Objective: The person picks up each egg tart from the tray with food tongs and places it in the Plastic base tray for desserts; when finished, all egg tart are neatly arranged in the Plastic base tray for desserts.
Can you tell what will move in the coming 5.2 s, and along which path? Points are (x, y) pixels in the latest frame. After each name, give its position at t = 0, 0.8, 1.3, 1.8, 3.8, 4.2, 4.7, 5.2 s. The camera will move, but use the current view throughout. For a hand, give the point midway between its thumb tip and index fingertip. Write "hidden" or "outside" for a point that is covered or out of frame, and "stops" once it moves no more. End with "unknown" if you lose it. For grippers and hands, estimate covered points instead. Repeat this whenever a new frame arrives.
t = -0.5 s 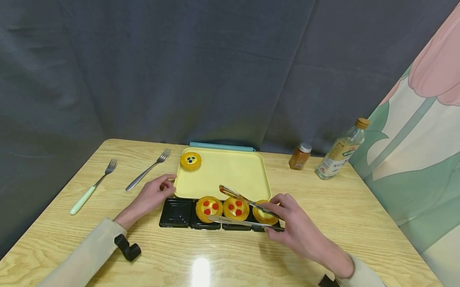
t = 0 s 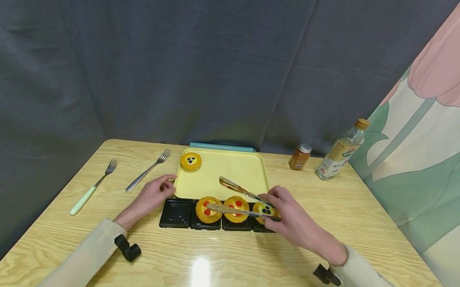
metal food tongs: (247, 203) (242, 182) (231, 170) (222, 165) (215, 164) (216, 166) (217, 173) (222, 185)
egg tart with blueberries: (190, 161) (190, 161) (190, 161) (190, 161) (192, 161) (192, 162) (191, 167) (191, 179)
right hand: (266, 207) (259, 186) (249, 175) (240, 169) (230, 168) (233, 170) (238, 179) (242, 191)

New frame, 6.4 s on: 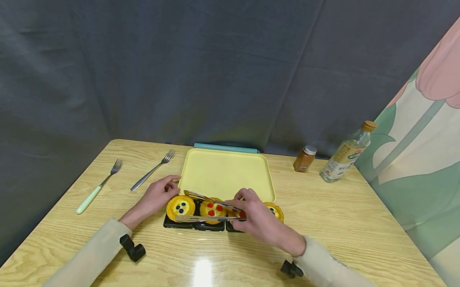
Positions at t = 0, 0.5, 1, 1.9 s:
metal food tongs: (213, 210) (215, 210) (248, 187) hidden
right hand: (233, 212) (235, 211) (266, 192) unknown

